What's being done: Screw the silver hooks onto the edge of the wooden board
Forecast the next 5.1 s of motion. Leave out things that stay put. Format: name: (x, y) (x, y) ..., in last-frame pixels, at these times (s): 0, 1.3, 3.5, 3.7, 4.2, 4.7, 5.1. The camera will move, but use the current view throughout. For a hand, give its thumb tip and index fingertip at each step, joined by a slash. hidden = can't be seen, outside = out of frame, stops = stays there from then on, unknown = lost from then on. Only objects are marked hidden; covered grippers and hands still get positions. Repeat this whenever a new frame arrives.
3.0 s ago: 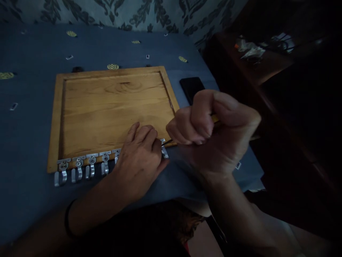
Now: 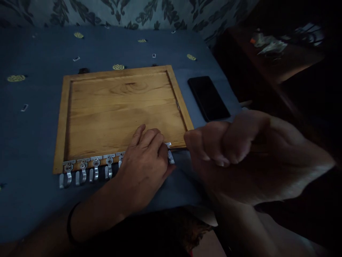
yellow-handled screwdriver: hidden hidden hidden (245, 153) (220, 142) (217, 139) (220, 138)

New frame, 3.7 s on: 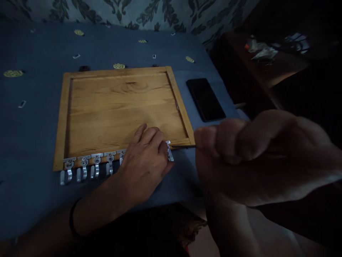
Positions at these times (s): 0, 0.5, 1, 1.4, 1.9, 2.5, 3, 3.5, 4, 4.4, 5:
yellow-handled screwdriver: (240, 148) (219, 138) (216, 136) (219, 134) (216, 142) (211, 153) (209, 136) (210, 141) (215, 145) (214, 146) (213, 147)

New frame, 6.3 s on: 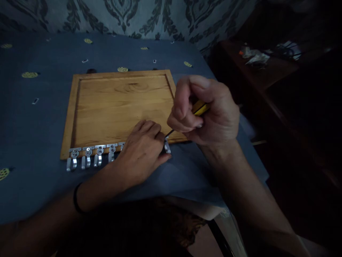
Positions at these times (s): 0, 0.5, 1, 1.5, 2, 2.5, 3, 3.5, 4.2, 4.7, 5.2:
yellow-handled screwdriver: (192, 116) (196, 115) (193, 121) (204, 125) (213, 127) (212, 127) (209, 128) (206, 122) (198, 121) (191, 127) (191, 128)
left hand: (169, 153)/(162, 142) (168, 153)/(161, 143) (167, 151)/(163, 141) (167, 153)/(161, 144) (167, 152)/(161, 144) (167, 152)/(161, 144) (168, 153)/(161, 144) (167, 153)/(161, 143) (148, 158)/(134, 141) (85, 125)/(87, 124) (150, 162)/(140, 140)
right hand: (180, 77)/(184, 114) (200, 69)/(190, 105) (211, 68)/(180, 111) (212, 85)/(199, 111) (241, 71)/(214, 114) (224, 86)/(208, 113) (226, 87)/(210, 115) (221, 85)/(204, 109) (209, 80)/(191, 110) (196, 95)/(179, 116) (193, 98)/(177, 118)

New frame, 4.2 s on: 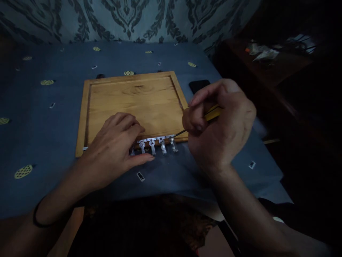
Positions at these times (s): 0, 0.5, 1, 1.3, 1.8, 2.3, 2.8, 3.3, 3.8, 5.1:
yellow-handled screwdriver: (205, 118) (199, 124) (198, 125) (201, 124) (201, 125) (201, 126) (200, 127) (201, 127) (204, 127) (204, 126)
left hand: (157, 155)/(142, 140) (98, 126)/(99, 125) (158, 160)/(148, 140) (155, 157)/(146, 141) (157, 155)/(148, 144) (157, 155)/(148, 143) (158, 155)/(148, 142) (163, 157)/(151, 140) (164, 153)/(156, 141) (160, 152)/(148, 135)
right hand: (214, 80)/(198, 108) (202, 94)/(187, 114) (199, 97)/(185, 116) (203, 92)/(190, 115) (209, 91)/(190, 116) (209, 91)/(189, 117) (204, 93)/(188, 119) (206, 93)/(188, 118) (210, 94)/(192, 118) (207, 97)/(194, 118)

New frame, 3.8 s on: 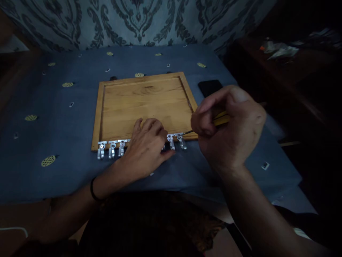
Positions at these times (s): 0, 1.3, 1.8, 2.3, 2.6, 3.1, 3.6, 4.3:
yellow-handled screwdriver: (214, 121) (214, 121) (216, 121) (211, 119) (173, 117) (161, 117) (154, 117) (154, 119)
left hand: (172, 150)/(165, 139) (169, 148)/(158, 133) (104, 128)/(109, 125) (94, 155)/(103, 148) (123, 157)/(123, 147) (160, 156)/(150, 136) (160, 155)/(149, 137) (158, 153)/(149, 140)
right hand: (219, 91)/(203, 113) (217, 94)/(204, 112) (221, 100)/(215, 108) (246, 57)/(210, 108) (190, 64)/(170, 113) (168, 83)/(156, 111) (194, 47)/(151, 111) (159, 89)/(145, 115)

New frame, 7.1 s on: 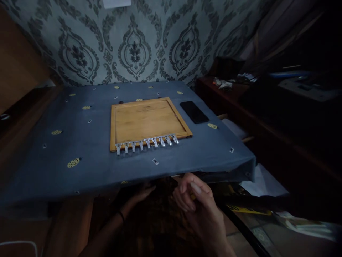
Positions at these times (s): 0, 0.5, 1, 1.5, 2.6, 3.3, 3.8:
yellow-handled screwdriver: (191, 190) (185, 183) (187, 169) (184, 151) (161, 125) (136, 120) (136, 121)
right hand: (191, 180)/(182, 194) (185, 171)/(179, 183) (197, 160)/(187, 163) (193, 139)/(186, 149) (170, 113)/(163, 121) (137, 105)/(136, 116) (137, 109)/(135, 117)

